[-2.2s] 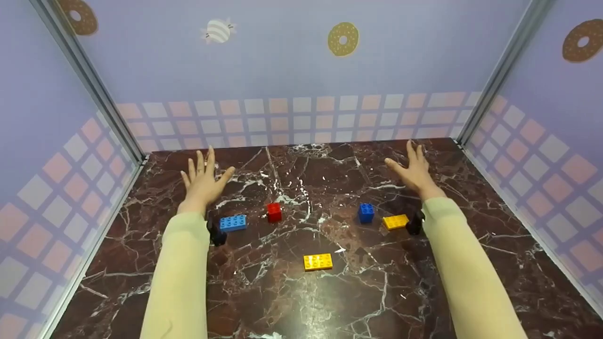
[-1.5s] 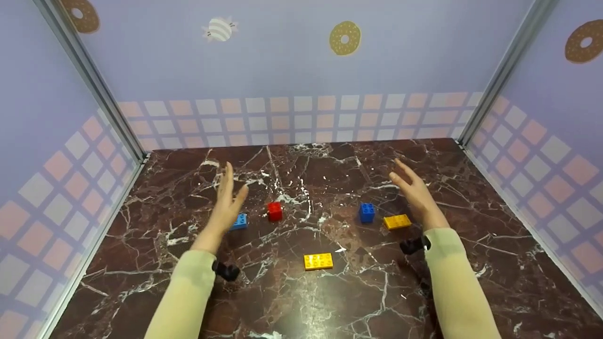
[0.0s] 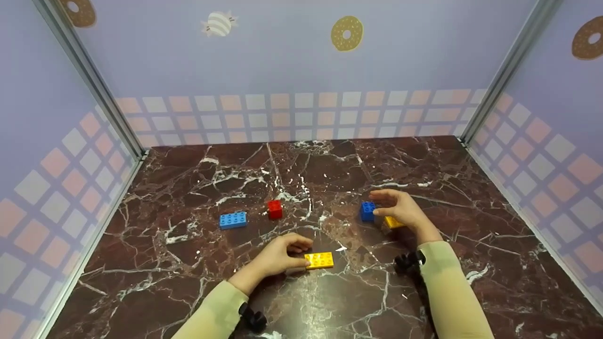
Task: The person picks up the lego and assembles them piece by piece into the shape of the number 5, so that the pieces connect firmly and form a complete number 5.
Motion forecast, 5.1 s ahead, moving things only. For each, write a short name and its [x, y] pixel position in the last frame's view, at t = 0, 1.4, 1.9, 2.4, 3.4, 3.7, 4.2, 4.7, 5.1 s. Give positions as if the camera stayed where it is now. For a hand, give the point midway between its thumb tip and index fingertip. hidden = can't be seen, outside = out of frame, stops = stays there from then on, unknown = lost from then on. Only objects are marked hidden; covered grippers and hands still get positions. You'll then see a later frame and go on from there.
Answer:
dark blue square lego brick: [367, 211] [363, 211] [343, 220] [328, 235] [322, 243] stops
right hand: [368, 199] [362, 205] [342, 215] [327, 231] [321, 240] stops

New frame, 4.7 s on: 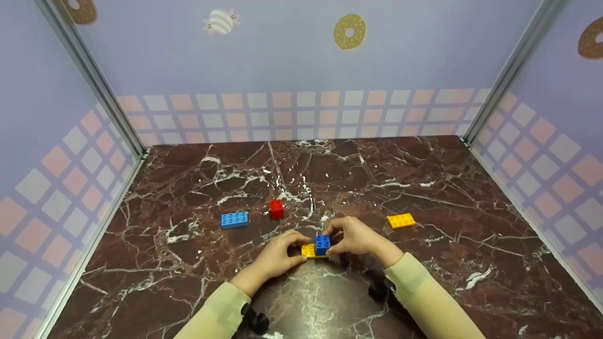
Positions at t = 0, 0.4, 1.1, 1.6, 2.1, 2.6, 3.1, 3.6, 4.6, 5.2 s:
left hand: [306, 245] [306, 245] [306, 246] [306, 246] [306, 244] [296, 225] [273, 208] [243, 200] [229, 212] [229, 212]

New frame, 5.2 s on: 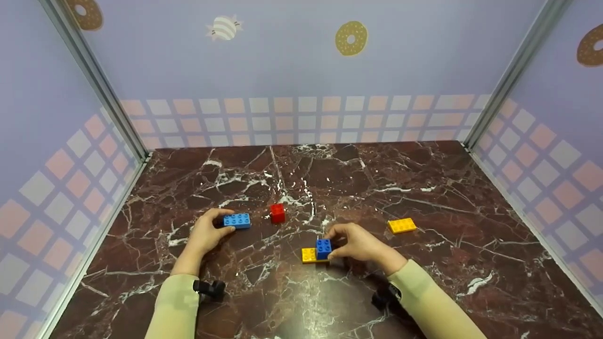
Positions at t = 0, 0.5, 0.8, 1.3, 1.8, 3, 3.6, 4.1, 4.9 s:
light blue flat lego brick: [236, 221] [256, 214] [278, 217] [305, 229] [311, 234] [317, 239] stops
left hand: [230, 216] [250, 209] [270, 213] [297, 224] [305, 230] [310, 235] stops

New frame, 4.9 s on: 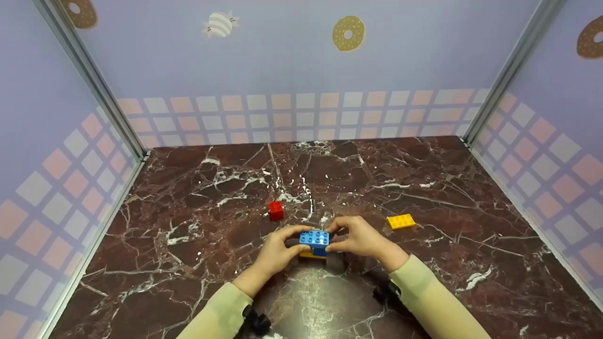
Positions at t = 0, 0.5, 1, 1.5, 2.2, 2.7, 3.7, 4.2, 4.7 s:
left hand: [308, 234] [308, 233] [307, 232] [307, 231] [307, 232] [307, 231] [307, 230] [304, 228] [298, 221]

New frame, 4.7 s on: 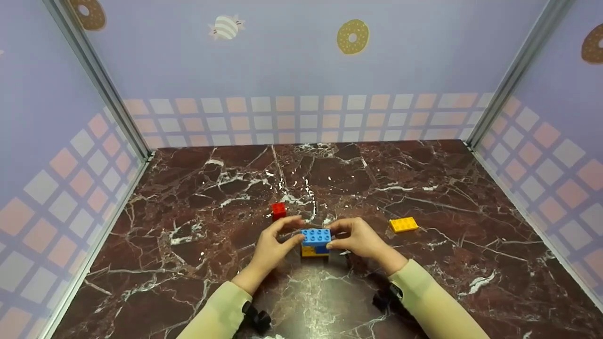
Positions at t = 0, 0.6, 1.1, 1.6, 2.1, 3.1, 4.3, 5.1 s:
red square lego brick: [279, 210] [279, 210] [279, 210] [278, 210] [280, 211] [288, 215] [305, 224] [308, 228]
left hand: [301, 223] [282, 210] [269, 200] [274, 203] [274, 205] [283, 210] [301, 219] [304, 222]

